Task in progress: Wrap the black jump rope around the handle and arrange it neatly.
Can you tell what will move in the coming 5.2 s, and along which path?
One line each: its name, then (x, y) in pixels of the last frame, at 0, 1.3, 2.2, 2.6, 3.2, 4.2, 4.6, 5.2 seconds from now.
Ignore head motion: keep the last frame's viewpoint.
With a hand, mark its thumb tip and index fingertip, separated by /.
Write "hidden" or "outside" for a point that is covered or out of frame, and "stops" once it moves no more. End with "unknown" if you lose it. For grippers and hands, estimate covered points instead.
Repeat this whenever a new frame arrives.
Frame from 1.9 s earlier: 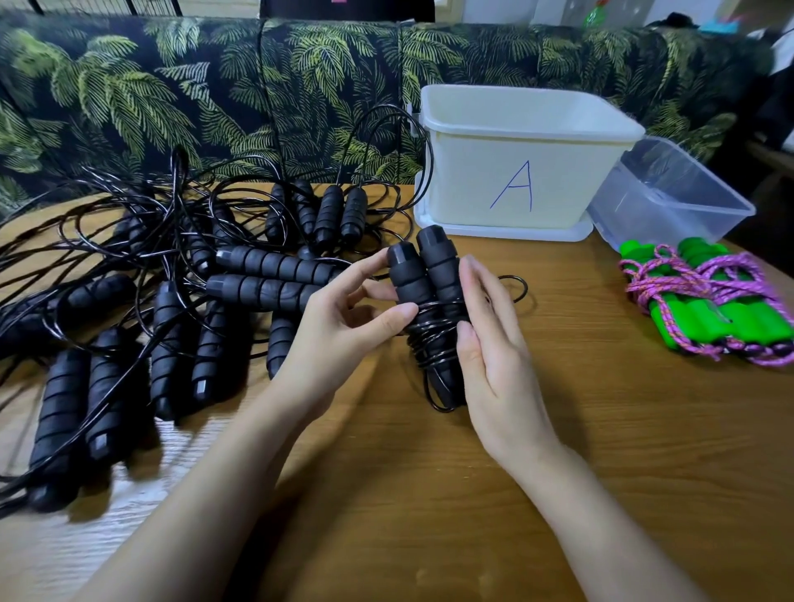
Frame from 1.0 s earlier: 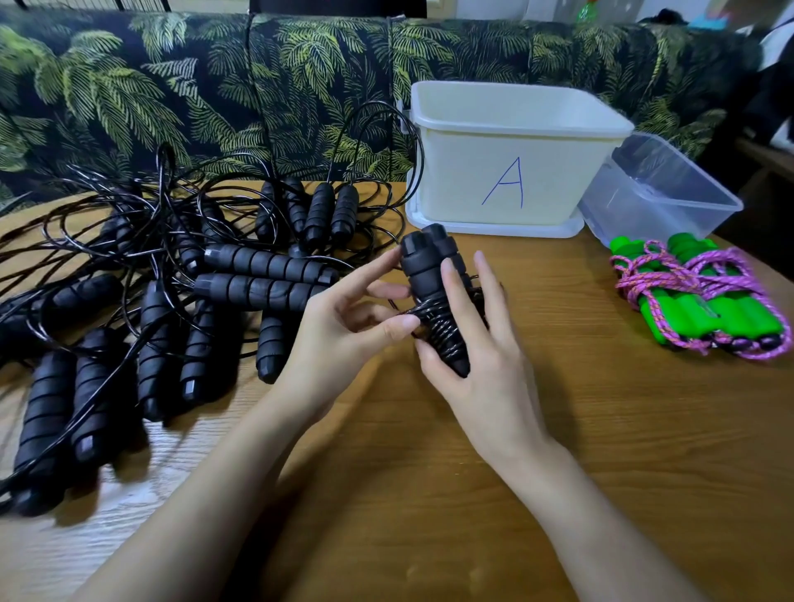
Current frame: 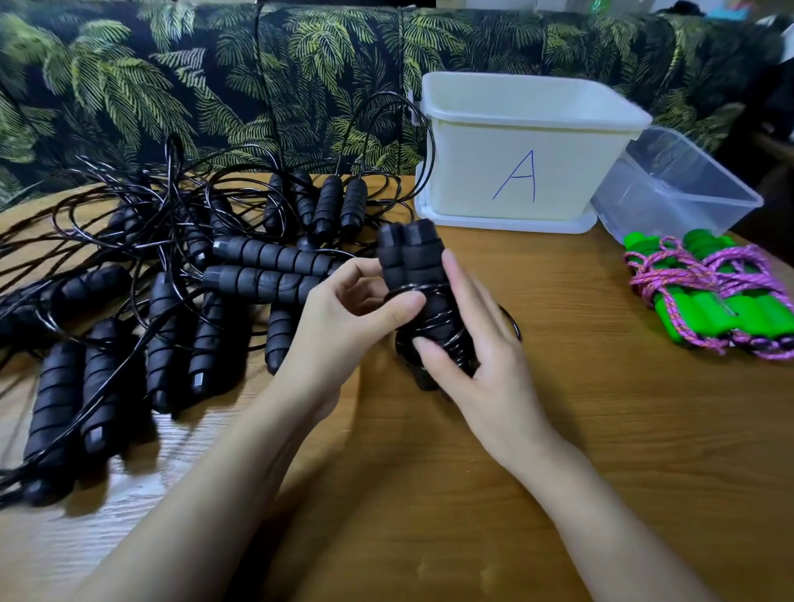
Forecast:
black jump rope with foam handles: (424, 308) (438, 312) (432, 308) (439, 316) (430, 315) (469, 303) (443, 311) (437, 315)
left hand: (430, 302)/(408, 277) (447, 326)/(410, 274) (412, 302)/(400, 244) (421, 308)/(404, 248) (412, 300)/(385, 259) (397, 282)/(416, 274) (395, 283)/(434, 270) (433, 297)/(440, 297)
right hand: (418, 335)/(448, 251) (391, 369)/(457, 254) (420, 346)/(446, 264) (434, 333)/(462, 253) (461, 316)/(449, 268) (434, 341)/(472, 263) (423, 358)/(443, 271) (402, 365)/(446, 254)

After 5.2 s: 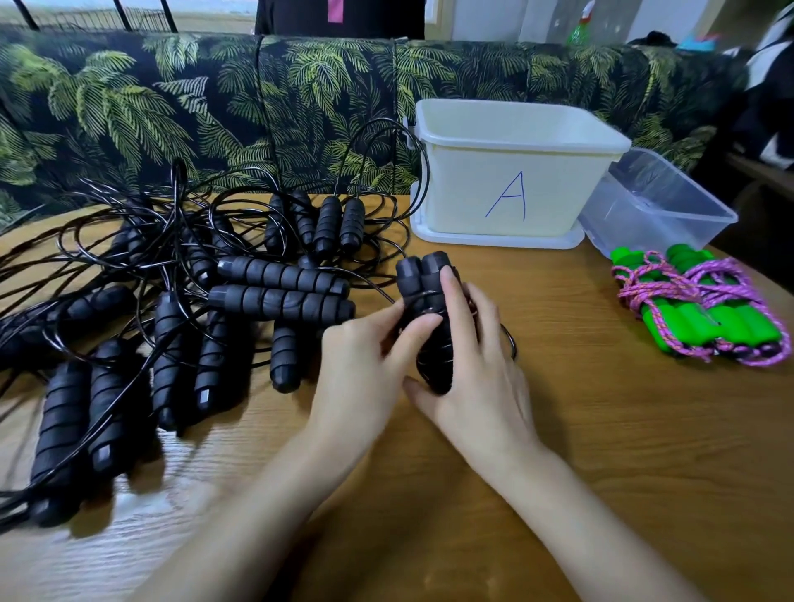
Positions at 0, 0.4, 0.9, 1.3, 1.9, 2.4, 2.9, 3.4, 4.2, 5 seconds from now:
black jump rope with foam handles: (437, 329) (435, 339) (437, 359) (443, 365) (453, 372) (448, 366) (452, 363) (455, 371) (474, 373) (464, 377)
left hand: (433, 312)/(439, 311) (406, 291)/(396, 317) (381, 304)/(390, 297) (376, 324)/(391, 317) (387, 326)/(386, 315) (370, 321)/(395, 300) (398, 321)/(391, 303) (378, 335)/(388, 320) (439, 338)/(428, 333) (420, 341)/(432, 346)
right hand: (403, 378)/(444, 270) (410, 376)/(434, 281) (419, 406)/(424, 302) (435, 411)/(430, 308) (442, 416)/(435, 306) (432, 408)/(434, 307) (435, 404)/(435, 304) (447, 421)/(438, 310) (456, 414)/(458, 313) (446, 419)/(445, 336)

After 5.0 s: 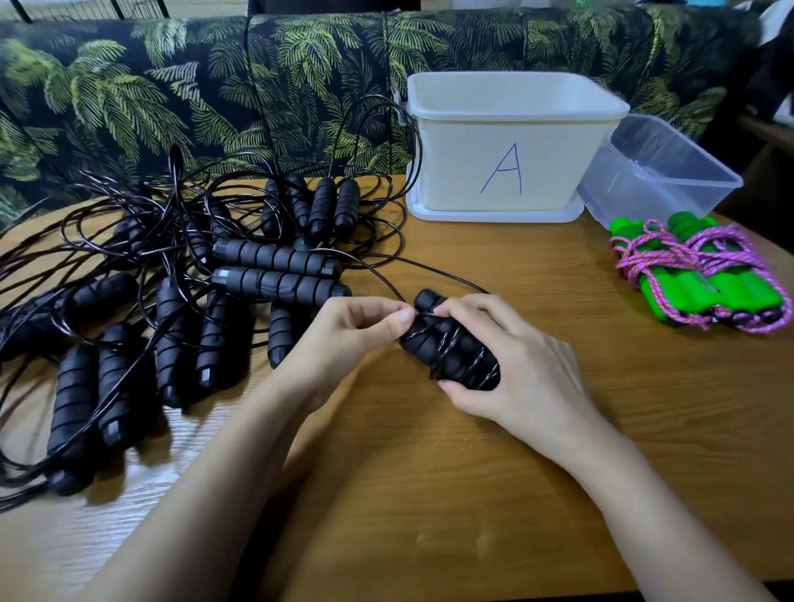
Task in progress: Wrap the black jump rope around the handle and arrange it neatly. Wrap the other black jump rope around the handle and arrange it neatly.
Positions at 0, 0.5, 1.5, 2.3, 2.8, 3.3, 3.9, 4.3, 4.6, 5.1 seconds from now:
black jump rope with foam handles: (454, 349) (456, 349) (580, 240) (600, 258) stops
black jump rope with foam handles: (278, 272) (278, 272) (278, 272) (267, 270) (342, 265) (420, 392) (400, 404) (402, 401) (407, 400) (410, 395)
left hand: (410, 315)/(423, 321) (416, 301)/(441, 307) (442, 292)/(427, 264) (248, 324)/(234, 293) (338, 258)/(337, 258) (436, 444)/(443, 341) (398, 456)/(398, 363) (391, 450)/(397, 366) (392, 443)/(399, 366) (389, 431)/(403, 371)
right hand: (438, 391)/(435, 309) (435, 400)/(452, 284) (554, 244)/(604, 199) (272, 307)/(277, 240) (339, 297)/(364, 249) (487, 386)/(482, 375) (476, 394)/(486, 400) (481, 390)/(461, 355) (518, 391)/(565, 389) (539, 401)/(563, 387)

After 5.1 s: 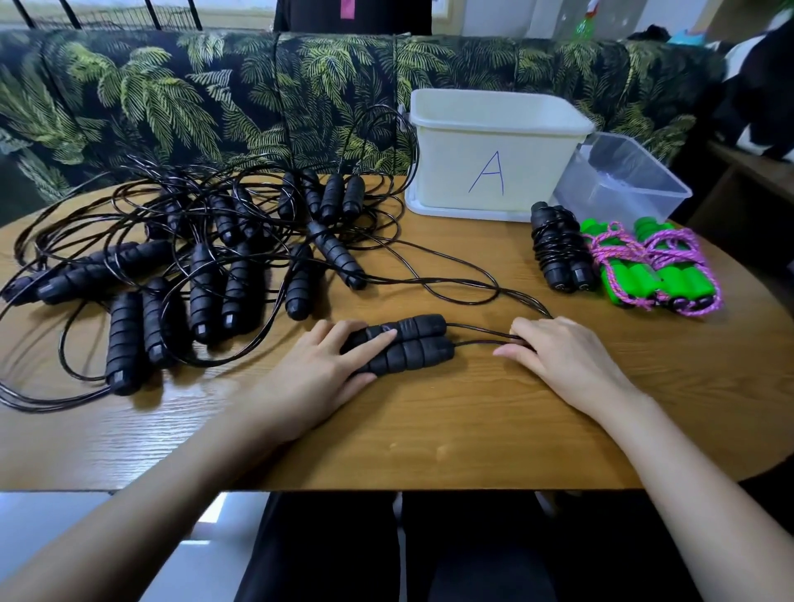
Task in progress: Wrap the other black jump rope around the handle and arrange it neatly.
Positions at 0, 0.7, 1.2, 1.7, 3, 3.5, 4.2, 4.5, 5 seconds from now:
black jump rope with foam handles: (395, 346) (407, 332) (368, 324) (347, 353) (419, 318) (416, 319) (348, 234) (365, 277) (362, 292)
left hand: (375, 368)/(389, 325) (392, 354)/(398, 320) (355, 354)/(356, 326) (324, 380)/(336, 351) (435, 356)/(404, 309) (410, 339)/(401, 285) (332, 266)/(329, 203) (347, 303)/(351, 236) (367, 333)/(340, 254)
right hand: (496, 351)/(521, 347) (419, 409)/(440, 431) (530, 357)/(525, 335) (438, 349)/(455, 340) (401, 401)/(419, 406) (463, 388)/(481, 373) (495, 300)/(526, 314) (488, 255)/(498, 286) (403, 193)/(415, 235)

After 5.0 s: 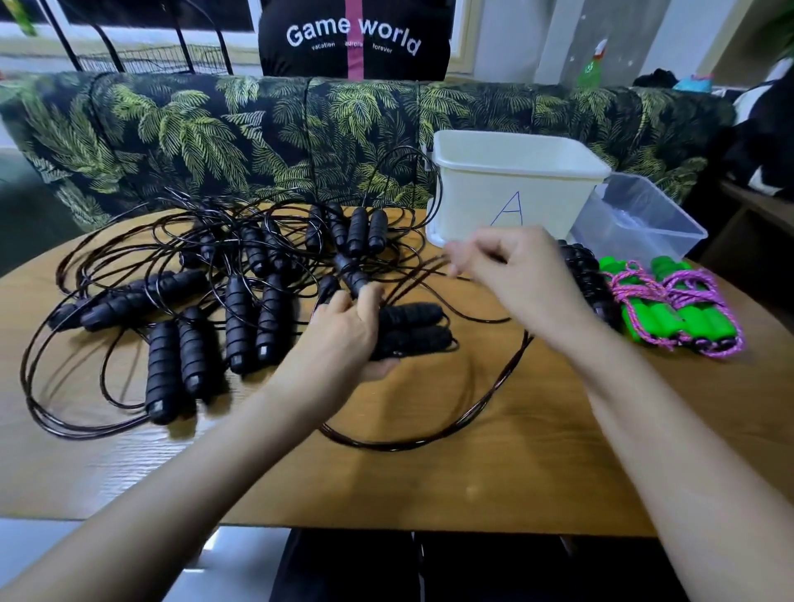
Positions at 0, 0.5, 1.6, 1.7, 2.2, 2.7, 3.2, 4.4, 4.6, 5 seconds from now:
black jump rope with foam handles: (397, 331) (429, 294) (356, 263) (351, 259) (400, 335) (383, 292) (387, 289) (407, 365) (419, 384) (385, 313)
left hand: (397, 369)/(373, 292) (427, 330)/(407, 253) (365, 295)/(346, 233) (358, 298)/(340, 233) (412, 380)/(376, 310) (407, 344)/(347, 270) (415, 322)/(376, 251) (411, 398)/(415, 315) (431, 419)/(411, 339) (408, 356)/(358, 302)
right hand: (442, 242)/(452, 281) (443, 346)/(435, 364) (504, 333)/(511, 361) (502, 319)/(506, 346) (436, 225)/(445, 255) (442, 378)/(435, 358) (427, 366)/(419, 339) (479, 302)/(473, 305) (437, 257)/(436, 261) (433, 326)/(433, 341)

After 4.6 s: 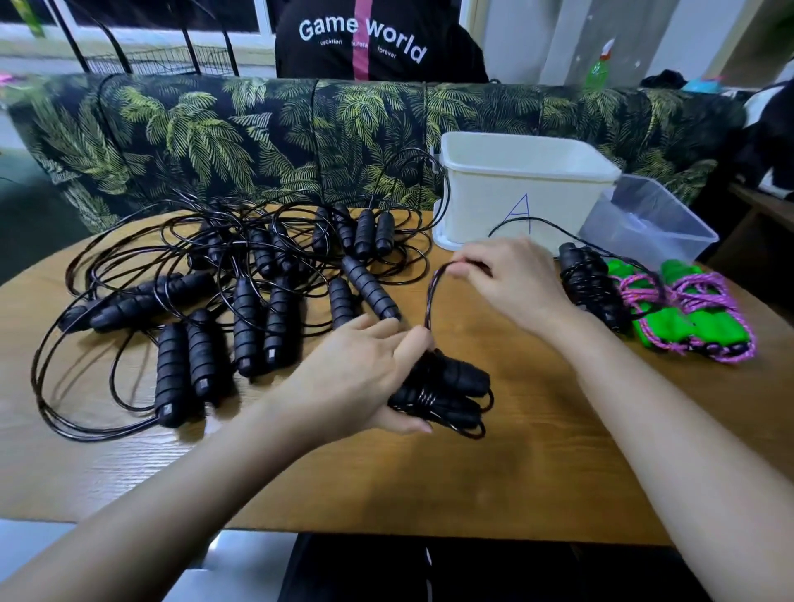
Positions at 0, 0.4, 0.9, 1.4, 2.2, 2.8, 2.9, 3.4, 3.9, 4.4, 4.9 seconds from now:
black jump rope with foam handles: (428, 389) (395, 318) (414, 320) (412, 348) (455, 289) (448, 302) (450, 302) (455, 301) (452, 299) (437, 302) (451, 300)
left hand: (441, 424)/(420, 343) (417, 360)/(367, 306) (435, 344)/(390, 311) (386, 258)/(414, 327) (451, 309)/(440, 269) (448, 309)/(440, 267) (447, 315)/(440, 269) (439, 297)/(431, 262) (442, 292)/(443, 274) (448, 298)/(418, 278) (441, 301)/(430, 270)
right hand: (446, 261)/(445, 265) (444, 331)/(443, 346) (419, 363)/(425, 358) (442, 349)/(424, 302) (479, 295)/(481, 280) (433, 330)/(452, 271) (436, 332)/(455, 268) (441, 324)/(471, 261) (450, 314)/(455, 263) (431, 324)/(459, 262) (453, 315)/(482, 261)

